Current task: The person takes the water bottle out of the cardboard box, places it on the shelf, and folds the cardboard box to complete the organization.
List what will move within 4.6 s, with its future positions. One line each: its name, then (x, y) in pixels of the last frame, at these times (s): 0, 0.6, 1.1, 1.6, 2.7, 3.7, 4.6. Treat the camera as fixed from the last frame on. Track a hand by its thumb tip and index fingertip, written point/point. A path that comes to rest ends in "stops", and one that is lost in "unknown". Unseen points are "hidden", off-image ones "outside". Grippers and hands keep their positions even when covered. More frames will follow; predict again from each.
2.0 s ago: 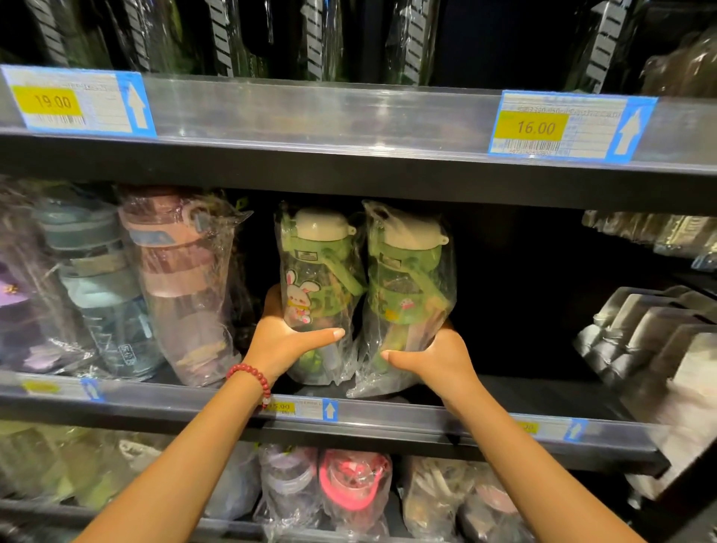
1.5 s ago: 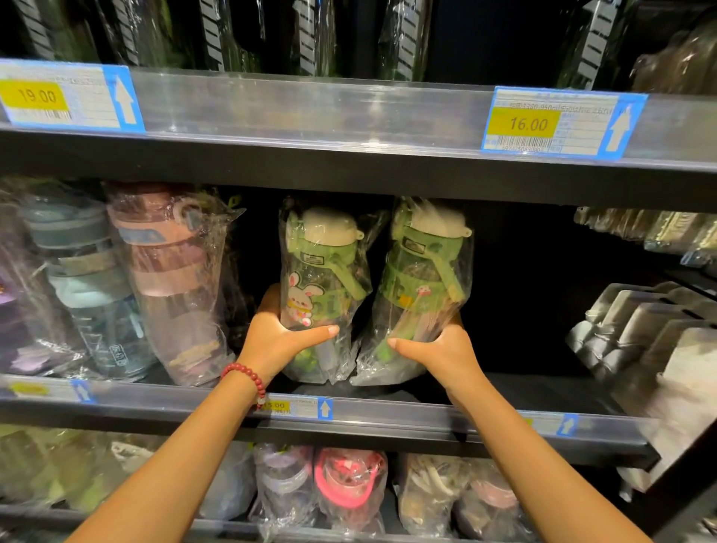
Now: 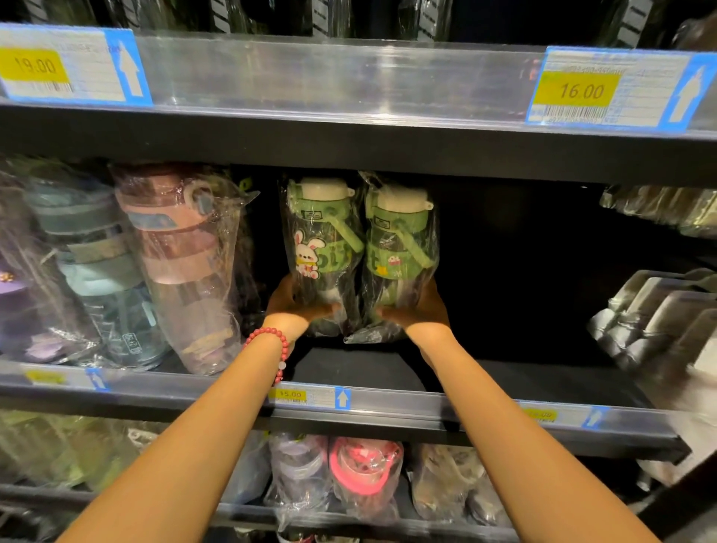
left hand: (339, 307)/(311, 274) (328, 315)/(298, 294) (196, 504)/(156, 466) outside outside outside outside
right hand: (374, 305)/(423, 268) (402, 313)/(430, 279) (237, 490)/(233, 433) outside outside outside outside

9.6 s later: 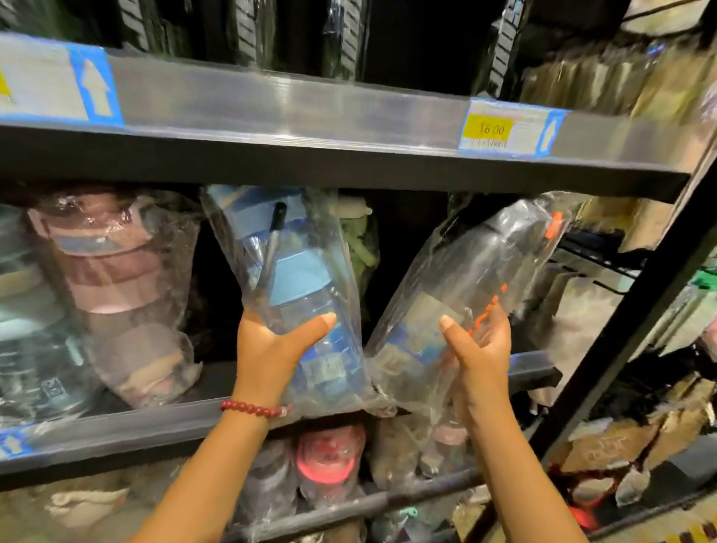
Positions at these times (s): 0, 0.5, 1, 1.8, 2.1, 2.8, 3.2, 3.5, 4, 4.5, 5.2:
blue bottle with dark handle: (300, 297) (317, 281) (283, 281) (263, 292) (259, 295) (264, 296) (266, 293) (264, 295) (261, 294) (261, 294) hidden
grey bottle with black lid and orange lettering: (465, 305) (480, 279) (432, 285) (392, 289) (384, 290) (368, 291) (366, 289) (355, 281) (345, 279) (345, 279) hidden
left hand: (334, 318)/(299, 269) (366, 287)/(308, 256) (321, 308)/(300, 322) (304, 334)/(282, 327) (293, 340)/(270, 345) (298, 349)/(265, 320) (298, 347)/(263, 335) (298, 350)/(266, 298) (278, 391)/(215, 342) outside unknown
right hand: (438, 322)/(467, 283) (462, 290)/(495, 266) (402, 319)/(438, 278) (372, 350)/(381, 297) (343, 343)/(378, 301) (332, 351)/(365, 303) (338, 348)/(372, 320) (339, 352)/(370, 318) (374, 381)/(396, 320) outside unknown

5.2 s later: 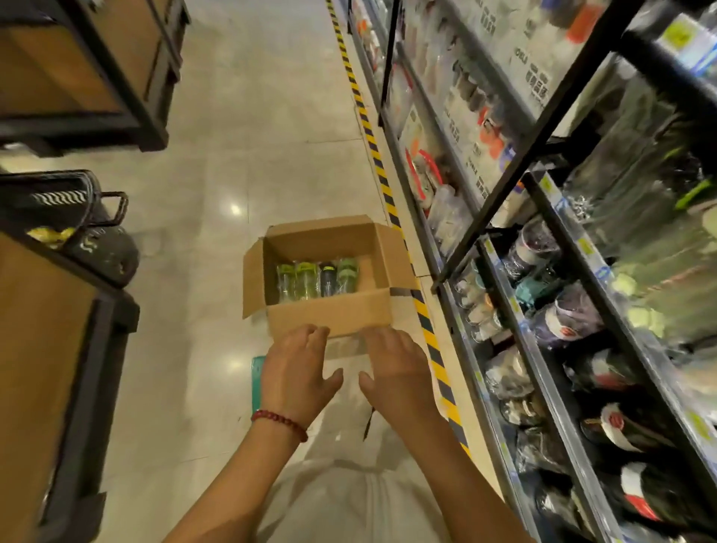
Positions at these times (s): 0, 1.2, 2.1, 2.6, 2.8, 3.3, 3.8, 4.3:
lime green bottle with loop handle: (306, 282) (306, 282) (308, 286) (313, 291) (312, 290) (309, 255) (310, 170) (332, 95)
clear bottle with green lid and green band: (346, 278) (346, 278) (347, 284) (353, 285) (352, 283) (346, 261) (355, 197) (390, 131)
left hand: (347, 362)/(331, 328) (311, 241)/(300, 233) (318, 292)/(300, 289) (326, 289)/(303, 294) (325, 286)/(302, 293) (321, 250)/(295, 254) (329, 162)/(306, 175) (351, 97)/(331, 105)
right hand: (360, 394)/(363, 348) (330, 238)/(334, 234) (338, 287)/(351, 286) (344, 288)/(359, 282) (344, 286)/(357, 281) (335, 262)/(357, 259) (337, 194)/(366, 197) (370, 137)/(393, 127)

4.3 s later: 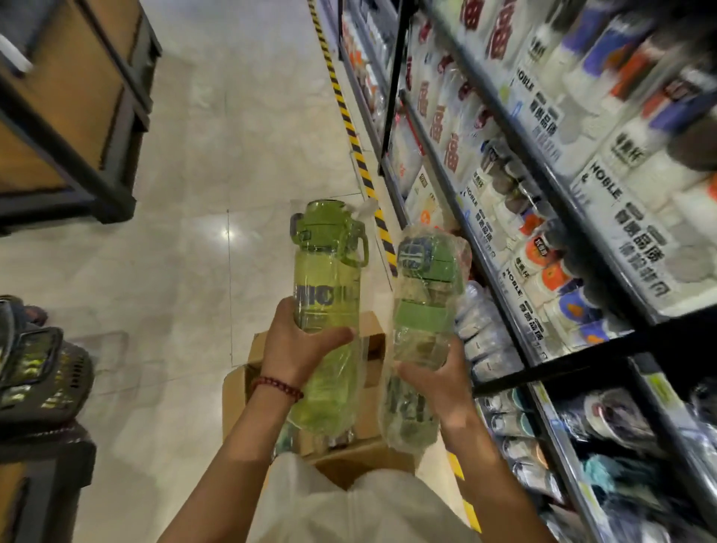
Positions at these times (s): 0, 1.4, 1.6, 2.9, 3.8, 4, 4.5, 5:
lime green bottle with loop handle: (327, 316) outside hidden hidden hidden hidden hidden hidden
left hand: (360, 332)/(326, 306) outside unknown

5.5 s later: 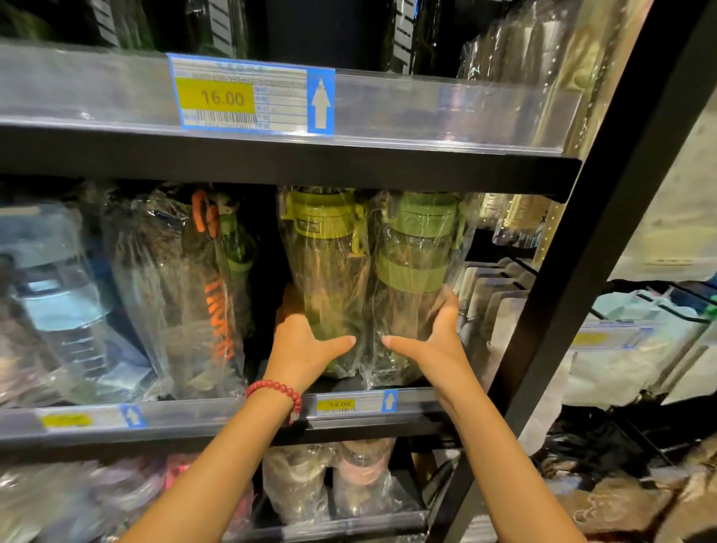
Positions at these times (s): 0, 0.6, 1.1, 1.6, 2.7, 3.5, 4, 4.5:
lime green bottle with loop handle: (328, 280) (320, 268) (319, 255) (317, 255) hidden hidden hidden hidden
clear bottle with green lid and green band: (410, 287) (401, 275) (390, 259) (388, 256) hidden hidden hidden hidden
left hand: (358, 334)/(328, 335) (334, 317)/(302, 327) (342, 308)/(283, 277) (340, 304)/(286, 271) outside unknown
right hand: (382, 334)/(438, 278) (376, 327)/(413, 297) (365, 309)/(402, 274) (362, 303)/(398, 277) outside unknown

